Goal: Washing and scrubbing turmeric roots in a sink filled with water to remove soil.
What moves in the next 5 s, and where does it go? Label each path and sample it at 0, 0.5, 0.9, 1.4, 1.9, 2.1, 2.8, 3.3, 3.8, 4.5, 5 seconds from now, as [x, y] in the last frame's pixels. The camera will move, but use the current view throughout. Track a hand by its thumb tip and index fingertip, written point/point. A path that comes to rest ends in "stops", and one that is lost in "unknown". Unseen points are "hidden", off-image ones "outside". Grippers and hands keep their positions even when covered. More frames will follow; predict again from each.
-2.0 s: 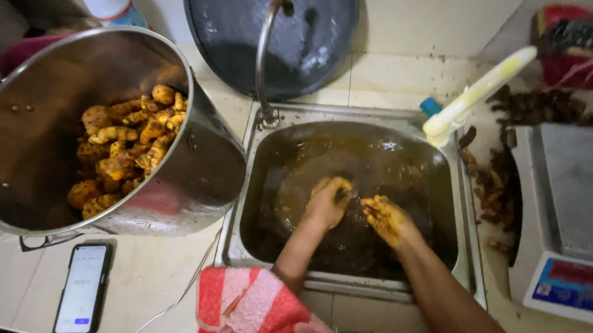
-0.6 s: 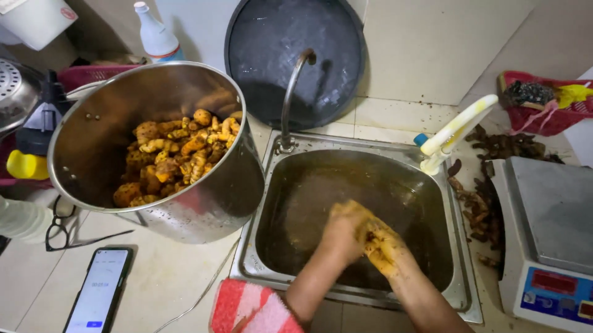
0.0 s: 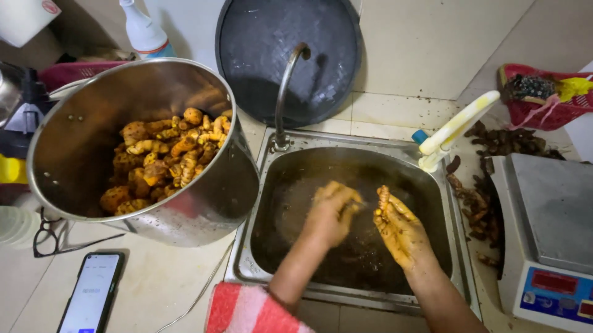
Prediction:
steel wool scrubber: [353, 206] [315, 197] [356, 215] [344, 219] hidden hidden hidden [315, 219] [312, 218] [343, 222] [369, 226]
slender turmeric root: [383, 201] [377, 210] [369, 212] [369, 218] [364, 227] [357, 221] [242, 204] [102, 184] stops
knobby turmeric root: hidden hidden hidden hidden hidden hidden hidden hidden [336, 261] [365, 226] [369, 215]
left hand: [355, 207]/[358, 204] [314, 217]/[316, 208] [367, 221]/[368, 213] [343, 213]/[345, 215] [351, 213]/[367, 211] [315, 205]/[326, 201] [317, 226]/[314, 214] [317, 224]/[314, 214] [315, 220]/[312, 212] [308, 235]/[308, 225] [369, 225]/[364, 216]
right hand: [387, 206]/[383, 192] [384, 213]/[380, 198] [376, 218]/[368, 210] [372, 224]/[366, 216] [366, 224]/[365, 218] [360, 226]/[355, 212] [318, 155]/[318, 146] [357, 226]/[356, 222] [339, 231]/[332, 260] [349, 231]/[356, 232] [371, 209]/[360, 211]

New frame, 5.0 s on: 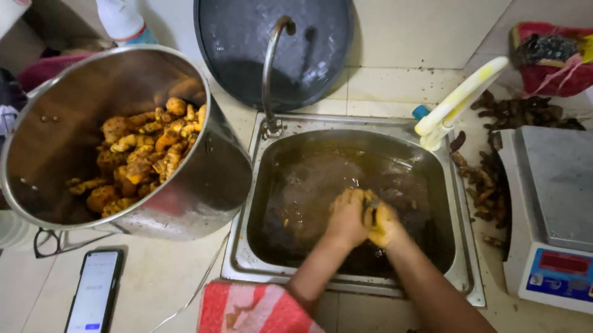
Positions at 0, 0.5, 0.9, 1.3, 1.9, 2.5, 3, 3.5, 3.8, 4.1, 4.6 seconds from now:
steel wool scrubber: [369, 211] [365, 205] [369, 206] [374, 207] [356, 201] [340, 195] [348, 195] [342, 187] [337, 192] [361, 194] [324, 198]
knobby turmeric root: [371, 198] [376, 197] [381, 197] hidden hidden [360, 207] [366, 204] [356, 205] [354, 205] [369, 212] [363, 202]
left hand: [369, 210]/[364, 201] [360, 210]/[358, 196] [328, 207]/[318, 197] [374, 212]/[372, 195] [381, 208]/[377, 201] [334, 175]/[335, 179] [358, 193]/[354, 188] [350, 186]/[350, 181] [347, 186]/[344, 186] [381, 193]/[363, 192] [327, 210]/[319, 196]
right hand: [372, 192]/[361, 195] [363, 193]/[356, 192] [386, 186]/[376, 187] [379, 184]/[370, 187] [368, 194]/[363, 189] [360, 197]/[359, 191] [369, 195]/[363, 190] [355, 201]/[355, 197] [356, 202]/[356, 196] [356, 202]/[357, 203] [371, 193]/[364, 196]

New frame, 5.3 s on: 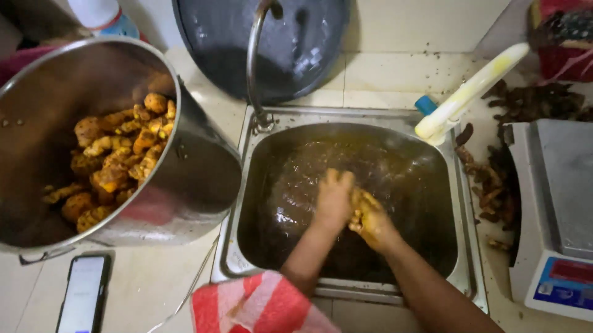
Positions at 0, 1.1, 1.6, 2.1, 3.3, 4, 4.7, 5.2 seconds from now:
steel wool scrubber: hidden [313, 180] [327, 203] [321, 190] [287, 166] [316, 181] [330, 213] hidden
knobby turmeric root: [356, 213] [349, 199] [347, 191] [358, 194] [349, 198] [351, 202] [346, 195] [350, 201]
left hand: [354, 192]/[348, 183] [322, 182]/[312, 174] [336, 183]/[335, 174] [325, 209]/[313, 184] [293, 174]/[281, 165] [321, 191]/[307, 178] [338, 204]/[326, 196] [353, 192]/[338, 188]
right hand: [356, 190]/[353, 188] [351, 191]/[352, 197] [349, 198]/[353, 186] [364, 187]/[357, 181] [345, 206]/[346, 187] [343, 208]/[350, 198] [345, 207]/[346, 190] [342, 214]/[338, 206]

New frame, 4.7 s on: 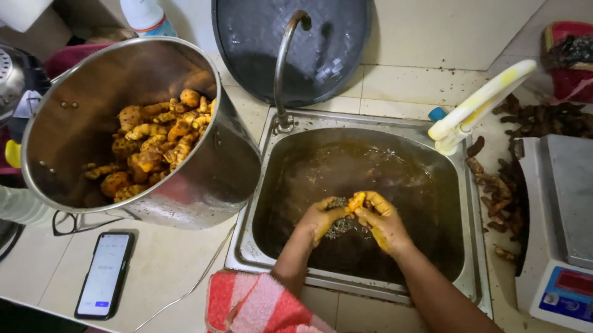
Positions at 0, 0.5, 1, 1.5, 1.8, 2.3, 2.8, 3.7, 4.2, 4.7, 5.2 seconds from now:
steel wool scrubber: [340, 216] hidden hidden hidden [321, 197] [290, 187] hidden hidden [348, 188] [351, 189] [343, 193]
knobby turmeric root: [357, 202] [360, 208] [350, 220] [354, 206] [354, 213] [284, 137] [155, 132] stops
small turmeric root piece: hidden hidden hidden hidden hidden [380, 213] [378, 214] [375, 216] [373, 211] [362, 215] [374, 209]
left hand: [349, 208]/[338, 200] [365, 197]/[350, 193] [351, 186]/[336, 185] [354, 198]/[342, 193] [337, 196]/[323, 192] [284, 146]/[288, 137] [395, 209]/[386, 199] [380, 186]/[366, 176] [359, 190]/[347, 183] [361, 194]/[347, 189] [351, 194]/[343, 187]
right hand: [356, 211]/[358, 195] [352, 219]/[348, 211] [348, 218]/[345, 210] [347, 219]/[345, 206] [348, 221]/[352, 205] [406, 188]/[369, 184] [407, 189]/[378, 189] [393, 194]/[368, 196] [378, 201]/[373, 188] [364, 208]/[360, 202] [382, 197]/[372, 208]

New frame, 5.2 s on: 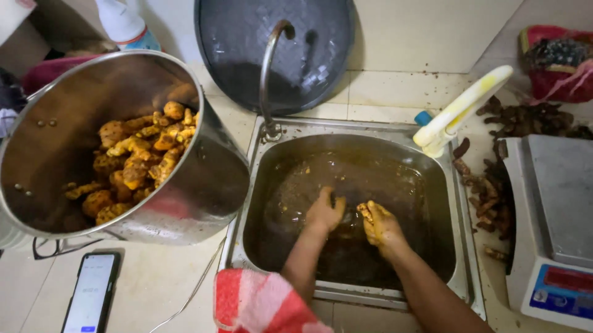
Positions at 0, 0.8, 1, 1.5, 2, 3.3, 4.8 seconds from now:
steel wool scrubber: [334, 199] [341, 184] [366, 193] [382, 191] [370, 188] hidden hidden
small turmeric root piece: [365, 213] [367, 211] [374, 211] [386, 211] [373, 213] hidden [366, 204]
left hand: [342, 199]/[333, 192] [346, 187]/[334, 176] [376, 196]/[364, 184] [386, 197]/[377, 188] [371, 196]/[365, 184] [370, 222]/[363, 210] [312, 198]/[297, 182]
right hand: [373, 201]/[363, 213] [372, 197]/[366, 214] [369, 208]/[363, 216] [383, 194]/[374, 210] [381, 198]/[373, 207] [356, 234]/[359, 234] [378, 195]/[367, 207]

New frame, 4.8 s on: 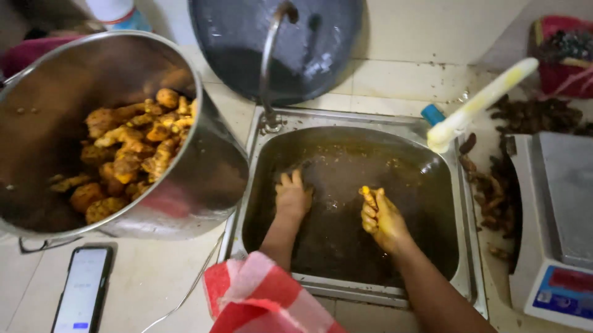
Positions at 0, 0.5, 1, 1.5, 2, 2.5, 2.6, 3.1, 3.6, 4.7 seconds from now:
steel wool scrubber: hidden [367, 192] [354, 189] [343, 185] [344, 207] [348, 191] [344, 187] [333, 175] hidden [363, 194]
small turmeric root piece: [368, 197] [372, 213] [359, 215] [368, 203] [362, 205] [359, 221] [357, 215] [349, 213] [369, 196] [372, 208]
left hand: [312, 190]/[297, 173] [372, 204]/[365, 193] [353, 195]/[346, 179] [350, 189]/[340, 179] [347, 192]/[343, 188] [361, 195]/[349, 185] [350, 188]/[341, 183] [338, 178]/[328, 173] [315, 203]/[306, 189] [372, 200]/[360, 192]
right hand: [380, 188]/[369, 200] [367, 199]/[363, 195] [356, 211]/[353, 203] [372, 201]/[367, 190] [362, 206]/[361, 197] [356, 217]/[348, 209] [357, 215]/[348, 206] [352, 216]/[342, 209] [377, 189]/[360, 195] [380, 193]/[376, 196]

